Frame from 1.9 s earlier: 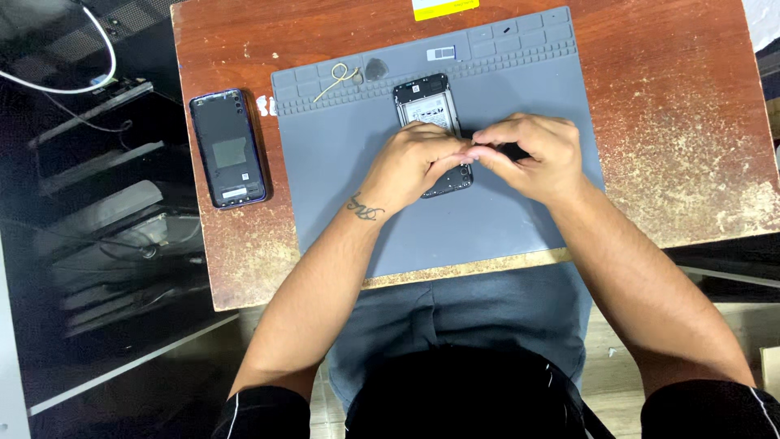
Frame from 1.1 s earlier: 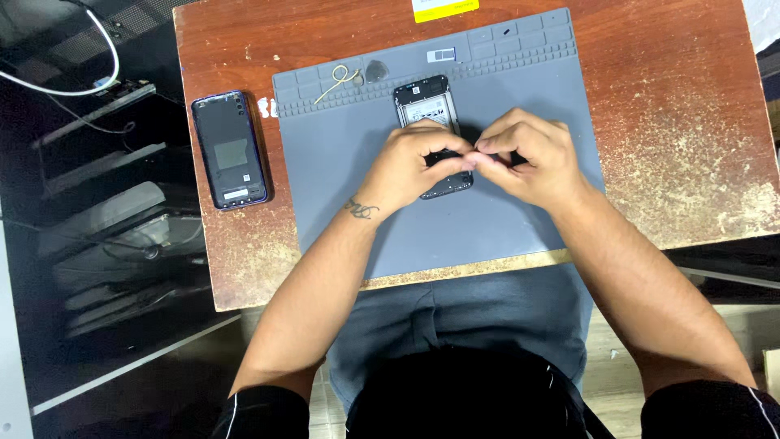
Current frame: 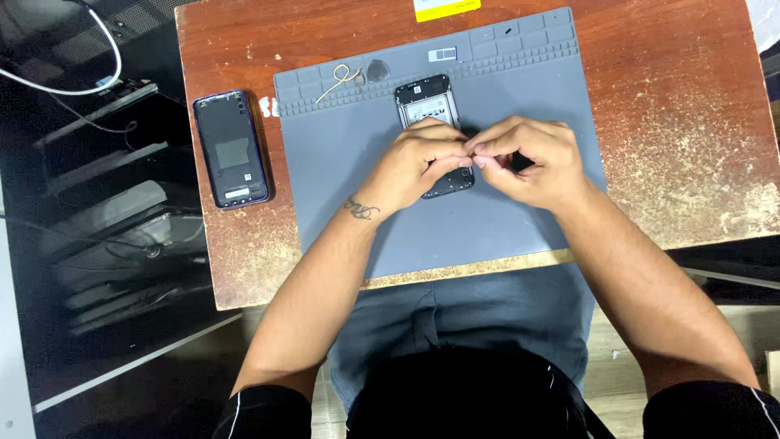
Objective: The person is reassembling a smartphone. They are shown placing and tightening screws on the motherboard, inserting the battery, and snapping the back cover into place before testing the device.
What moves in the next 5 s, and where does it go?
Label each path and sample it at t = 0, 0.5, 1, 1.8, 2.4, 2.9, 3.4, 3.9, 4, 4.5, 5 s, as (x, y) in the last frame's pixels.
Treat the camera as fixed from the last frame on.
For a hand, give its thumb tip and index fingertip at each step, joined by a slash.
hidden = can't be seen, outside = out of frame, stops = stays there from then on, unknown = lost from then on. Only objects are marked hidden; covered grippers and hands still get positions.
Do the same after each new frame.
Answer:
black smartphone body: (434, 132) (433, 132) (434, 134) (433, 133) (434, 133) (434, 136) (434, 135) (435, 136) (435, 136) (437, 149) (442, 160)
small black screwdriver: hidden hidden hidden hidden hidden hidden hidden (519, 114) (514, 91) (421, 43) (410, 48)
left hand: (470, 159)/(475, 159) (472, 162)/(472, 158) (474, 168)/(472, 155) (474, 164)/(475, 156) (475, 163)/(472, 157) (473, 164)/(469, 154) (474, 163)/(472, 158) (426, 111)/(418, 82) (409, 103)/(401, 75) (409, 112)/(397, 98) (397, 99)/(389, 92)
right hand: (470, 150)/(473, 154) (473, 148)/(474, 154) (468, 152)/(476, 154) (472, 150)/(477, 154) (470, 152)/(475, 155) (471, 151)/(474, 150) (472, 151)/(476, 155) (531, 104)/(554, 97) (543, 69)/(546, 54) (439, 34)/(436, 30) (451, 192)/(462, 137)

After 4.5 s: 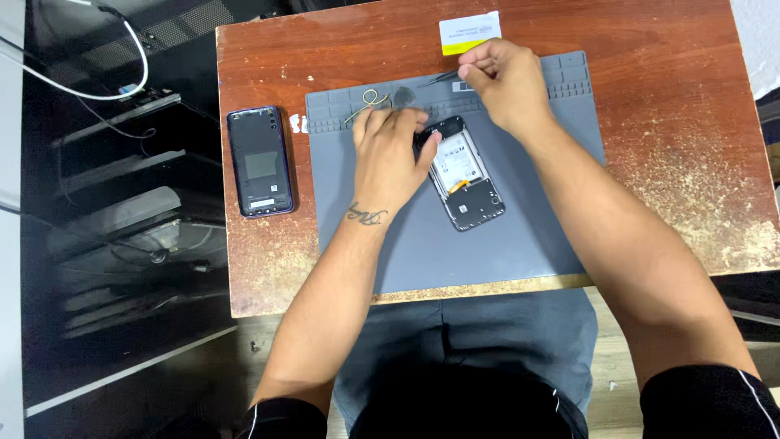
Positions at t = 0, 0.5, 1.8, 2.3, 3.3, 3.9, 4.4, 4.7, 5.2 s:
black smartphone body: (459, 173) (465, 183) (458, 205) (461, 202) stops
left hand: (435, 137)/(424, 123) (425, 124)/(418, 117) (398, 104)/(395, 92) (399, 104)/(398, 92) (409, 109)/(415, 107) (415, 111)/(411, 162) (409, 114)/(411, 153) (401, 109)/(390, 138) (301, 181)/(239, 176)
right hand: (464, 68)/(463, 64) (471, 214)/(485, 163) (450, 273)/(434, 239) (462, 262)/(460, 214) (461, 230)/(474, 195) (459, 230)/(463, 186) (470, 264)/(480, 195) (476, 258)/(484, 192) (502, 220)/(509, 176)

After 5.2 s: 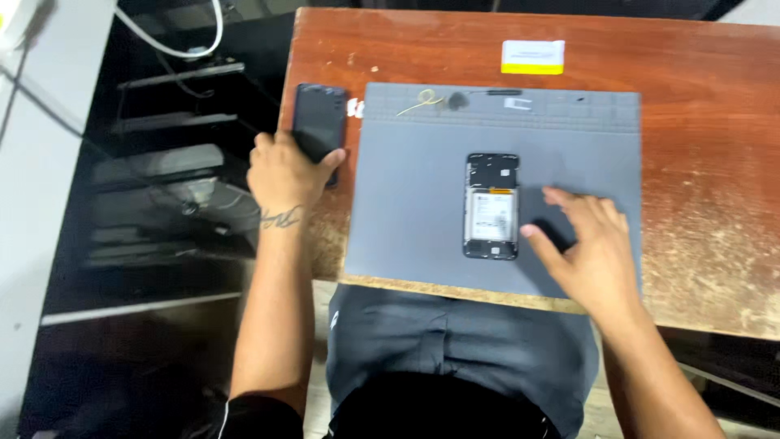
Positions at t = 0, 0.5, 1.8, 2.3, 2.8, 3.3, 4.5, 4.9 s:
black smartphone body: (491, 206) (491, 206) hidden hidden hidden hidden (529, 218) (538, 225)
blue phone back cover: (318, 132) (331, 101) (489, 204) (490, 204) (496, 204) (506, 208) (529, 223) (539, 229)
left hand: (344, 159)/(289, 143) (319, 131)/(307, 125) (477, 256)/(472, 241) (477, 254)/(473, 241) (475, 258)/(475, 240) (490, 200)/(491, 180) (512, 228)/(517, 207) (517, 231)/(519, 222)
right hand: (528, 233)/(544, 192) (543, 223)/(553, 194) (495, 174)/(497, 150) (495, 163)/(497, 148) (508, 156)/(506, 151) (525, 172)/(527, 147) (537, 234)/(551, 212) (539, 238)/(550, 226)

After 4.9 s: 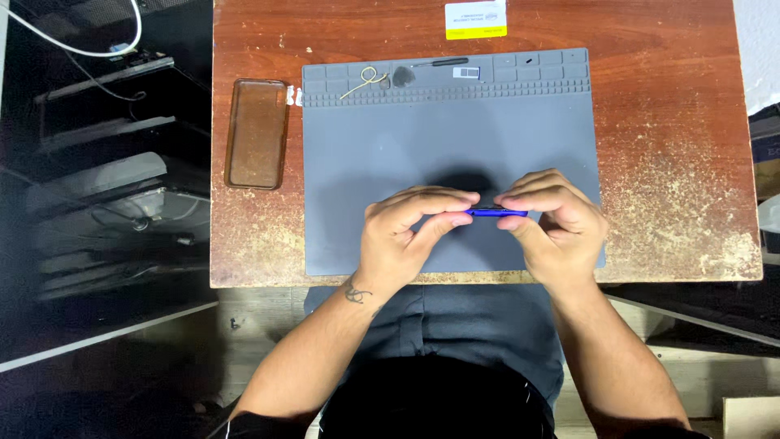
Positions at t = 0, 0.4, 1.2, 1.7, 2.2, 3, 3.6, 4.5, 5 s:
black smartphone body: (490, 206) (490, 206) (486, 213) (488, 213) (481, 201) (471, 186) (472, 192) (456, 196) (450, 195)
blue phone back cover: (490, 212) (491, 212) (486, 219) (488, 219) (497, 183) (474, 190) (473, 198) (455, 202) (447, 203)
left hand: (470, 215)/(471, 206) (473, 215)/(473, 206) (480, 218)/(478, 209) (482, 218)/(480, 210) (473, 194)/(471, 172) (462, 197)/(460, 183) (467, 199)/(467, 195) (452, 207)/(452, 193) (446, 210)/(446, 194)
right hand: (494, 218)/(504, 204) (498, 215)/(505, 203) (495, 225)/(498, 208) (495, 222)/(498, 208) (531, 180)/(537, 168) (480, 190)/(490, 183) (475, 198)/(479, 190) (465, 199)/(468, 193) (456, 199)/(457, 195)

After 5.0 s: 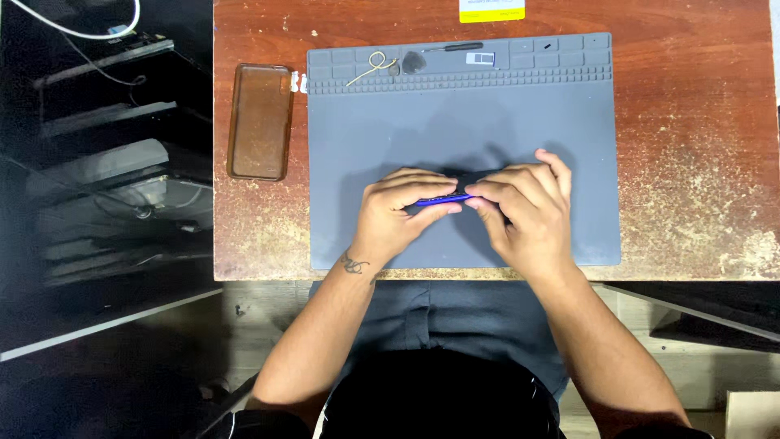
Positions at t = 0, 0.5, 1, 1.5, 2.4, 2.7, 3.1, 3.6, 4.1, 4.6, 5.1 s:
black smartphone body: (463, 189) (455, 186) (454, 186) (449, 188) (481, 177) (491, 174) (498, 211) (484, 187) (493, 186) (494, 190) (502, 188)
blue phone back cover: (459, 198) (454, 194) (453, 194) (448, 194) (500, 170) (495, 151) (498, 182) (481, 177) (490, 176) (492, 183) (499, 179)
left hand: (459, 204)/(459, 188) (453, 198)/(448, 186) (453, 196)/(448, 188) (440, 202)/(437, 188) (435, 144)/(437, 121) (448, 163)/(467, 141) (472, 200)/(475, 175) (478, 179)/(481, 168) (480, 189)/(486, 172) (488, 191)/(491, 180) (488, 190)/(490, 181)
right hand: (469, 193)/(470, 189) (460, 191)/(463, 183) (457, 190)/(462, 187) (460, 190)/(464, 186) (529, 135)/(530, 123) (523, 127)/(513, 124) (514, 139)/(496, 144) (473, 200)/(486, 162) (492, 183)/(497, 163) (501, 188)/(496, 173) (519, 189)/(509, 169)

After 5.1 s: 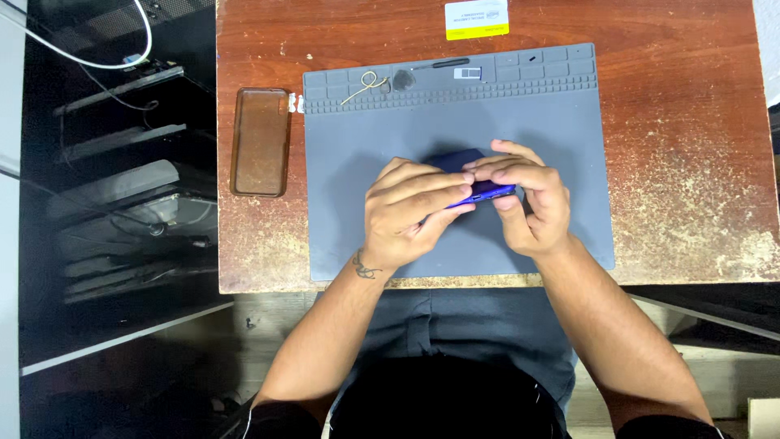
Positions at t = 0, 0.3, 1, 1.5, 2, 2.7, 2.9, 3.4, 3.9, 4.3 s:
black smartphone body: (486, 198) (486, 198) (478, 187) (471, 178) (465, 179) hidden hidden hidden hidden hidden
blue phone back cover: (483, 189) (485, 192) (487, 191) (467, 187) (462, 187) (455, 189) (456, 189) (453, 194) (455, 178) (472, 177)
left hand: (471, 200)/(473, 192) (482, 207)/(482, 187) (479, 196)/(481, 190) (462, 192)/(466, 175) (454, 194)/(460, 180) (454, 191)/(460, 181) (454, 194)/(457, 184) (453, 196)/(456, 189) (430, 186)/(430, 175) (463, 185)/(462, 170)
right hand: (502, 198)/(493, 179) (499, 198)/(496, 182) (494, 196)/(494, 185) (485, 181)/(481, 161) (467, 191)/(472, 165) (458, 189)/(461, 173) (460, 188)/(460, 175) (459, 193)/(461, 180) (478, 176)/(487, 158) (478, 177)/(481, 164)

